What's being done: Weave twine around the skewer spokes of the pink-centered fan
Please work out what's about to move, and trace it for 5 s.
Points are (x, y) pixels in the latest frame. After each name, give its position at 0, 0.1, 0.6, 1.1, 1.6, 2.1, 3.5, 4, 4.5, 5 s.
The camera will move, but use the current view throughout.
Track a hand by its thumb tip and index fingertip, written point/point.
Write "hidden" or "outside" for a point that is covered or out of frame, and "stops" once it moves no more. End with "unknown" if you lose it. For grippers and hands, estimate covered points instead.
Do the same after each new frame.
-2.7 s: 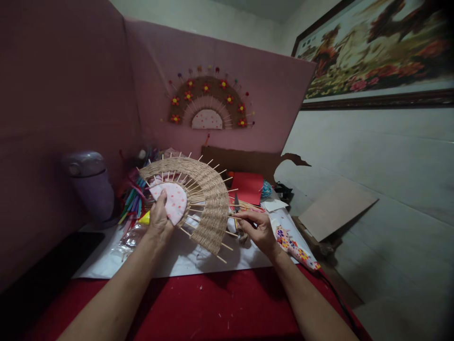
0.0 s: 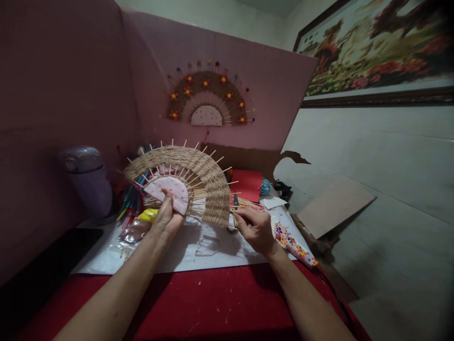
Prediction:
twine-woven skewer fan with pink center: (179, 175) (179, 176) (176, 176) (179, 175) (175, 172) (174, 173) (183, 179) (187, 181) (193, 184) (198, 188)
left hand: (165, 188)/(173, 183) (165, 188)/(174, 183) (162, 188)/(171, 185) (174, 191)/(174, 183) (177, 188)/(183, 181) (176, 190)/(179, 183) (183, 191)/(185, 187) (188, 195)/(190, 189) (188, 194)/(190, 190) (189, 195)/(196, 192)
right hand: (236, 217)/(232, 215) (235, 219)/(230, 216) (239, 221)/(232, 217) (234, 221)/(229, 222) (237, 213)/(231, 212) (237, 218)/(236, 223) (245, 207)/(244, 208) (241, 211)/(241, 213) (243, 207)/(241, 209) (242, 206)/(243, 210)

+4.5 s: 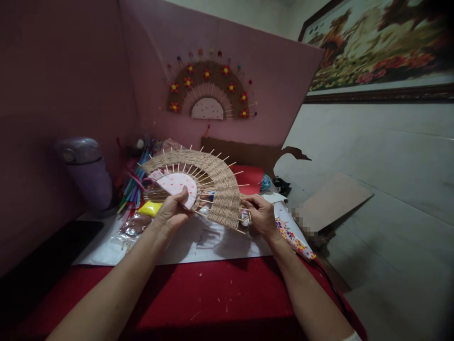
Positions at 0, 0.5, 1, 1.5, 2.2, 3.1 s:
twine-woven skewer fan with pink center: (194, 178) (199, 182) (197, 184) (202, 189) (214, 183) (187, 168)
left hand: (188, 188)/(191, 184) (190, 189)/(196, 186) (190, 190)/(197, 188) (191, 192)/(197, 189) (202, 188)/(215, 188) (193, 180)/(203, 176)
right hand: (244, 201)/(241, 203) (242, 200)/(243, 205) (251, 197)/(252, 200) (247, 199)/(248, 199) (242, 201)/(240, 201) (256, 195)/(254, 194)

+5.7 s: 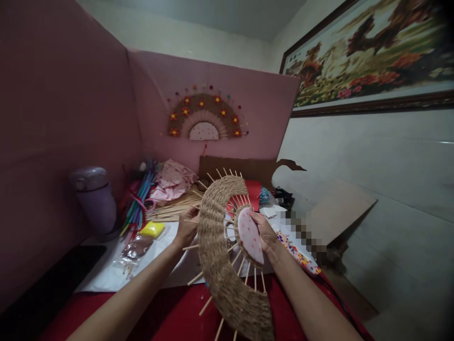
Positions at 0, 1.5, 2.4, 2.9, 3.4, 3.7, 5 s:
left hand: (208, 211)/(207, 211) (185, 205)/(184, 208) (191, 209)/(192, 219) (181, 201)/(193, 218) (184, 202)/(194, 213) (183, 201)/(192, 212) (187, 203)/(195, 214)

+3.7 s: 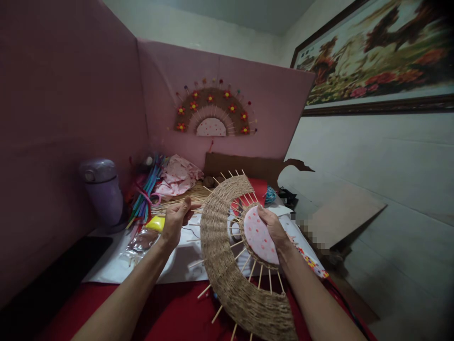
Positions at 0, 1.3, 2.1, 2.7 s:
left hand: (190, 197)/(199, 208) (195, 199)/(202, 210) (200, 212)/(202, 211) (205, 215)/(208, 216)

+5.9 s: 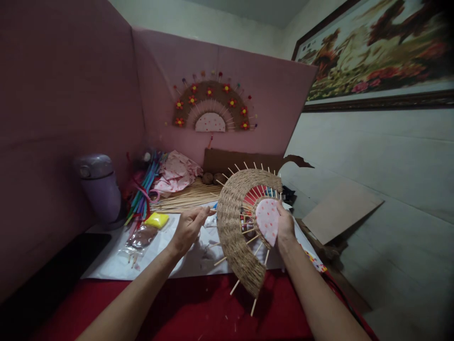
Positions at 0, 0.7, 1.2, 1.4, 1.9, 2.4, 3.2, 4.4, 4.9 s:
twine-woven skewer fan with pink center: (248, 218) (250, 210) (252, 210) (254, 210) (255, 211) (259, 202) (261, 201) (265, 201) (268, 200)
left hand: (211, 209)/(214, 222) (215, 219)/(216, 222) (215, 223)/(218, 226) (217, 223)/(218, 224) (213, 213)/(212, 235) (216, 215)/(216, 236) (220, 226)/(224, 228) (222, 227)/(229, 225) (228, 233)/(229, 233)
right hand: (277, 201)/(269, 202) (280, 201)/(275, 204) (282, 202)/(275, 205) (282, 202)/(274, 204) (281, 205)/(269, 203) (289, 204)/(280, 204) (291, 203)/(284, 206) (292, 206)/(284, 207) (294, 208)/(287, 208)

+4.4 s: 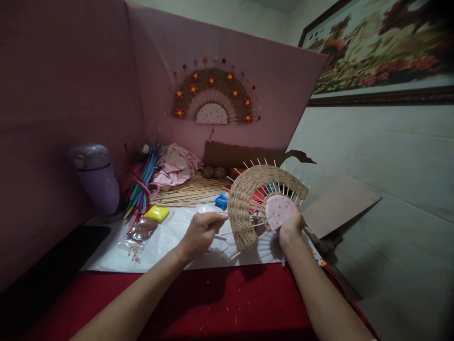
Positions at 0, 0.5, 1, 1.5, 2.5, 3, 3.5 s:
twine-woven skewer fan with pink center: (265, 196) (268, 195) (270, 195) (273, 194) (275, 194) (272, 195) (270, 195)
left hand: (224, 221)/(230, 220) (229, 227)/(230, 228) (232, 226)/(229, 231) (230, 232)/(234, 234) (236, 241)/(236, 246) (235, 239)/(240, 239) (226, 225)/(224, 229)
right hand: (293, 201)/(285, 202) (294, 203)/(287, 203) (296, 204)/(289, 204) (301, 206)/(292, 206) (304, 207)/(294, 207) unknown

